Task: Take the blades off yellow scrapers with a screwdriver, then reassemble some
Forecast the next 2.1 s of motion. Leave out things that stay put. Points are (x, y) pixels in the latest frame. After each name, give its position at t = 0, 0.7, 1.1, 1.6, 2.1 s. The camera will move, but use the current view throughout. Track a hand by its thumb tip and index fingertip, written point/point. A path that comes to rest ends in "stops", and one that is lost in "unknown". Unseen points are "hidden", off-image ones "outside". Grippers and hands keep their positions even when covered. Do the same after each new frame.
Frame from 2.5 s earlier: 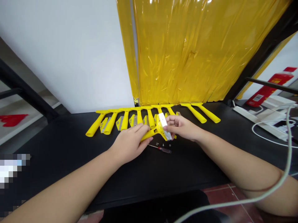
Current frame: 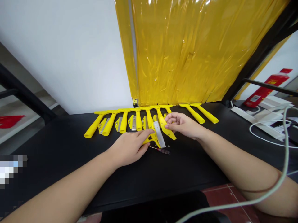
yellow blade clamp plate: (167, 129) (166, 131) (166, 130) (161, 135) (160, 139)
right hand: (164, 128)/(166, 123) (162, 130)/(164, 124) (162, 129)/(165, 122) (157, 134)/(163, 127) (155, 136)/(162, 133)

